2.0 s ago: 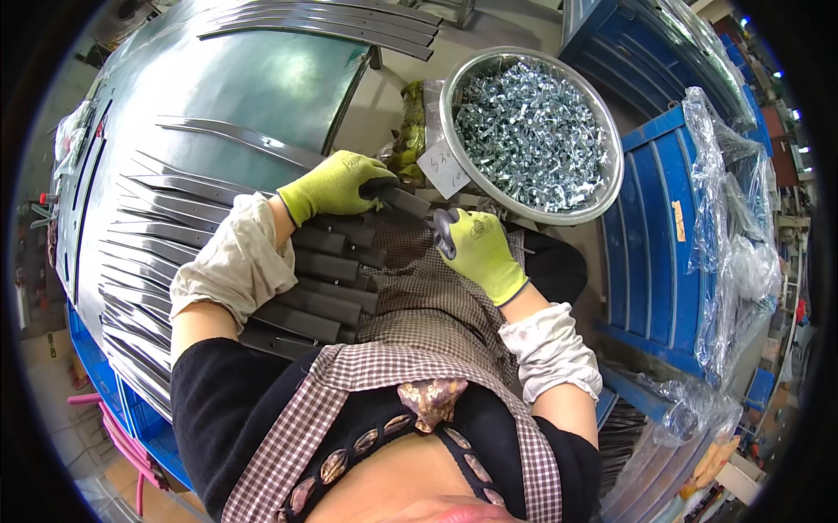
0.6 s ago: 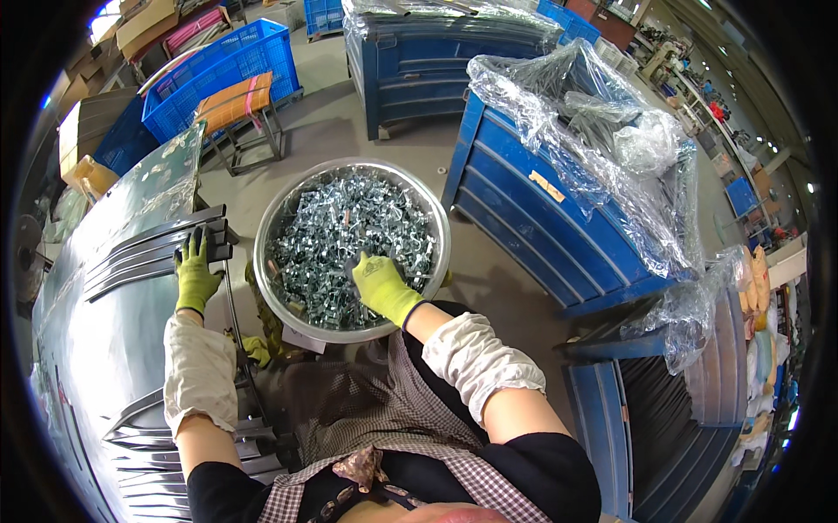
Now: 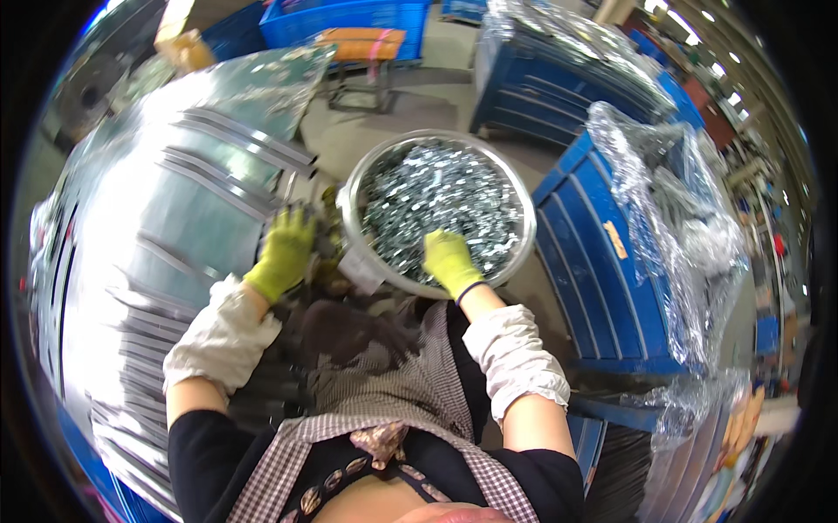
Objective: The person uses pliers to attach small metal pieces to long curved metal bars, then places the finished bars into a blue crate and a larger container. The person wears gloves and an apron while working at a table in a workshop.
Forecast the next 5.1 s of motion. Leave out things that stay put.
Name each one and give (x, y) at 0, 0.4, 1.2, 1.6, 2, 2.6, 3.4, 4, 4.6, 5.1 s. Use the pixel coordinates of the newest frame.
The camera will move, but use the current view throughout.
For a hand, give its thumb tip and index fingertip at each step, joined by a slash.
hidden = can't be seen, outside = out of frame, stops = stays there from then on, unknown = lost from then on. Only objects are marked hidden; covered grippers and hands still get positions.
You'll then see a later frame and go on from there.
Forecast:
long curved gray metal bar: (227, 196) (237, 215) (237, 242) (238, 253) (238, 253) (239, 249) (241, 251) (240, 251) (239, 252) (220, 249)
long curved gray metal bar: (233, 182) (257, 184) stops
small silver metal clip: hidden (428, 221) (454, 271) (367, 319) (359, 337) (379, 319) (370, 311) (370, 307) (361, 313) hidden
left hand: (306, 244)/(309, 208) (307, 250)/(314, 223) (301, 275)/(316, 247) (343, 337)/(347, 310) (344, 343)/(336, 327) (311, 289)/(321, 252) (303, 297)/(319, 271) (305, 292)/(321, 268) (304, 297)/(319, 276) (310, 288)/(321, 265)
right hand: (431, 248)/(431, 250) (434, 238)/(435, 220) (439, 297)/(427, 271) (385, 345)/(375, 319) (363, 369)/(361, 323) (378, 329)/(379, 305) (378, 311)/(378, 301) (389, 323)/(383, 313) (368, 326)/(373, 317) (441, 269)/(451, 250)

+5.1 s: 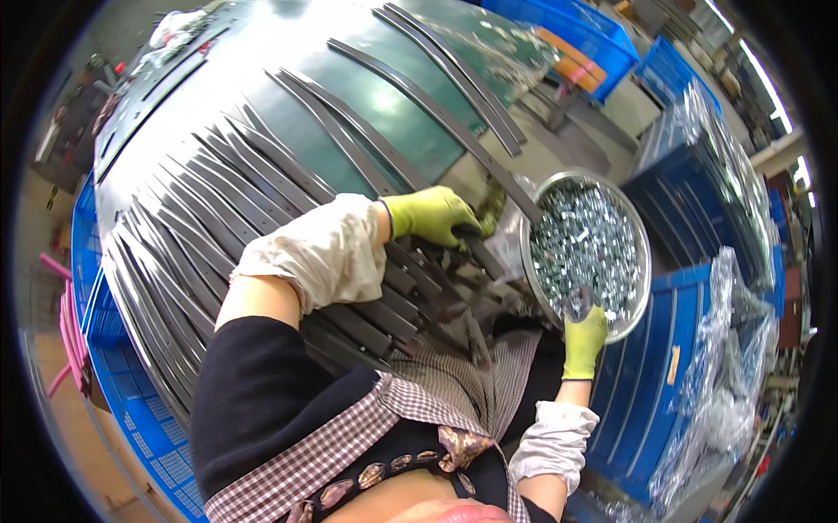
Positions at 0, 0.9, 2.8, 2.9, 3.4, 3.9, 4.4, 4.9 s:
long curved gray metal bar: (386, 154) (346, 163) (346, 163) (346, 163) (346, 163) (346, 163) (346, 163) hidden
long curved gray metal bar: (445, 120) (445, 120) (410, 162) (410, 163) (407, 163) (407, 161) (407, 159) (391, 143)
small silver metal clip: hidden (585, 286) (500, 282) (499, 283) (496, 282) (504, 288) (495, 283) hidden
left hand: (454, 246)/(475, 233) (446, 174)/(442, 160) (443, 236)/(474, 220) (443, 236)/(473, 220) (445, 241)/(470, 227) (447, 237)/(474, 221) (447, 235)/(473, 221) (440, 171)/(451, 165)
right hand: (563, 301)/(579, 290) (580, 294)/(587, 289) (501, 294)/(510, 276) (499, 294)/(510, 275) (498, 284)/(504, 275) (505, 305)/(507, 301) (497, 296)/(503, 293) (559, 295)/(570, 292)

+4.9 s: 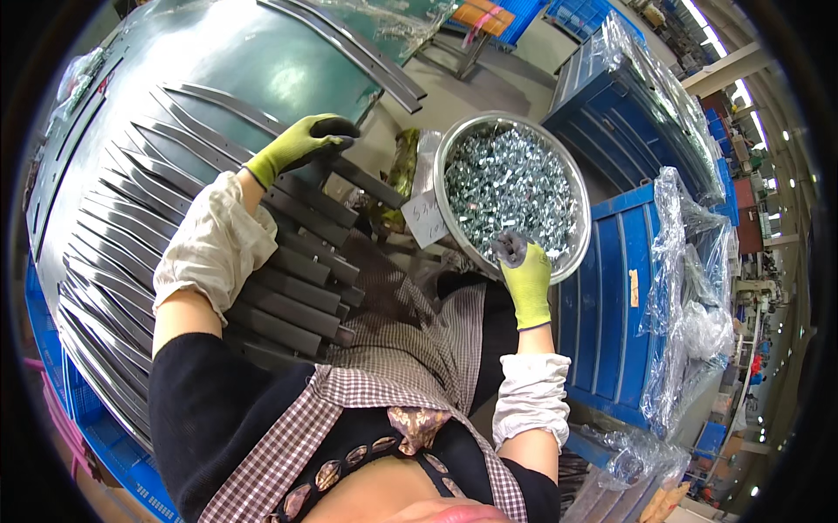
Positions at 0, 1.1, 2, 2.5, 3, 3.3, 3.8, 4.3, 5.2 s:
long curved gray metal bar: (344, 44) (348, 52) (321, 110) (310, 122) (325, 137) (325, 137) (325, 137) (325, 137) (315, 140)
long curved gray metal bar: (354, 37) (358, 48) (344, 90) stops
small silver metal clip: hidden hidden (518, 230) (464, 271) (406, 279) (415, 297) (419, 285) (417, 288) (424, 248)
left hand: (338, 146)/(349, 137) (385, 126)/(400, 100) (378, 171)/(400, 148) (367, 180)/(388, 159) (398, 275)/(406, 266) (410, 294)/(425, 276) (378, 295)/(406, 279) (374, 286)/(404, 284) (365, 215)/(388, 195)
right hand: (492, 245)/(503, 239) (504, 234)/(510, 236) (508, 246)/(522, 220) (466, 283)/(475, 260) (411, 316)/(414, 293) (419, 300)/(436, 267) (418, 306)/(427, 264) (406, 313)/(422, 274) (414, 254)/(420, 241)

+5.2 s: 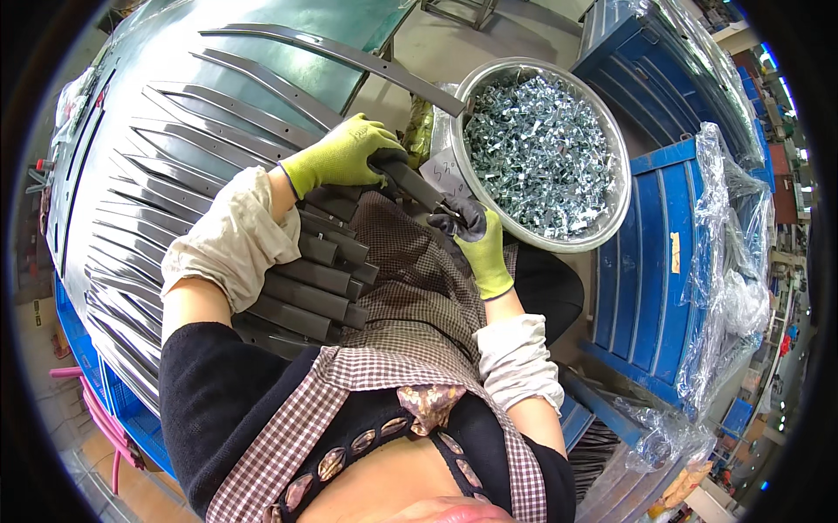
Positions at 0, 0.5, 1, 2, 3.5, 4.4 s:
long curved gray metal bar: (312, 109) (316, 106) (313, 107) (314, 109) (266, 116) (266, 116)
long curved gray metal bar: (340, 52) (340, 52) (340, 52) (340, 52) (319, 80) (310, 102)
small silver metal clip: hidden hidden hidden hidden (555, 185) (493, 215)
left hand: (377, 180)/(402, 157) (381, 180)/(402, 156) (380, 178)/(401, 157) (383, 170)/(405, 149) (393, 137)/(412, 121) (393, 144)/(414, 126)
right hand: (435, 219)/(442, 204) (452, 230)/(455, 226) (451, 228)/(454, 226) (463, 230)/(475, 231) (546, 193)/(548, 181) (508, 229)/(504, 213)

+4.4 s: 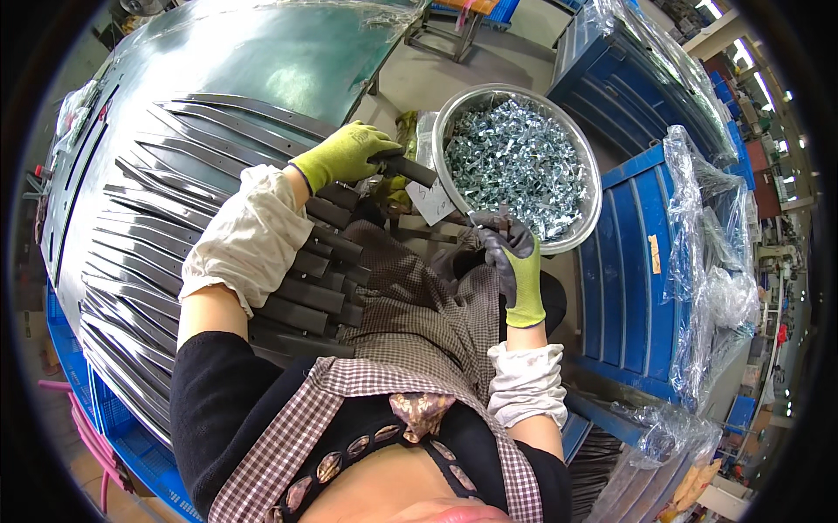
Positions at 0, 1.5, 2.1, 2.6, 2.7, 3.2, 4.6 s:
small silver metal clip: (473, 222) (427, 254) (444, 224) (433, 216) (435, 217) (443, 227) hidden
left hand: (382, 165)/(400, 149) (394, 254)/(419, 241) (375, 193)/(404, 170) (379, 201)/(407, 181) stops
right hand: (487, 233)/(482, 220) (429, 272)/(429, 245) (449, 244)/(453, 224) (440, 225)/(440, 205) (440, 222)/(438, 203) (449, 241)/(451, 233) (493, 203)/(508, 170)

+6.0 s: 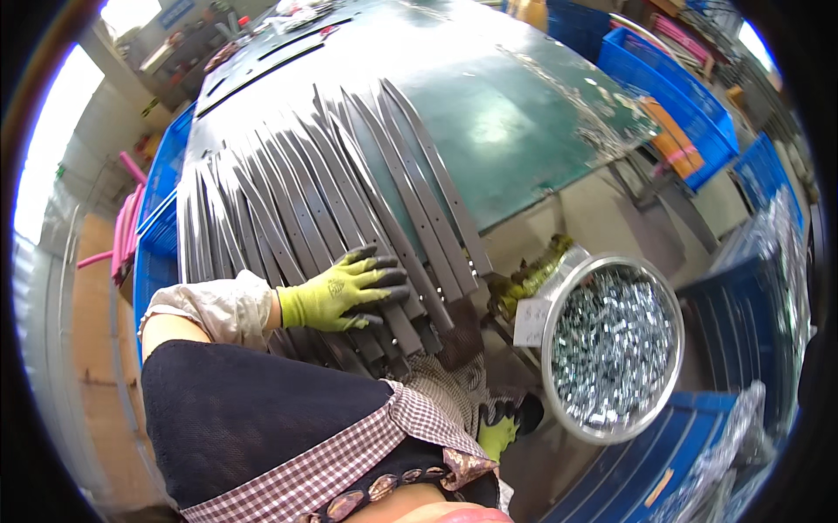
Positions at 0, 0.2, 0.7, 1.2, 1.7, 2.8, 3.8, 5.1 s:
bundle of curved gray metal bars: (268, 235) (268, 235) (268, 235) (268, 235) (268, 235) (255, 258) (230, 272) (211, 290)
left hand: (376, 320)/(407, 291) (380, 323)/(412, 292) (394, 337)/(411, 296) (383, 433)/(373, 396) (310, 465)/(294, 437) (190, 337)/(199, 328) (174, 303)/(204, 304) (177, 308)/(187, 307)
right hand: (481, 409)/(499, 405) (486, 413)/(504, 410) (514, 426)/(527, 420) (521, 421)/(524, 407) (403, 384)/(391, 354) (264, 284)/(279, 249) (234, 302)/(263, 275) (196, 310)/(211, 293)

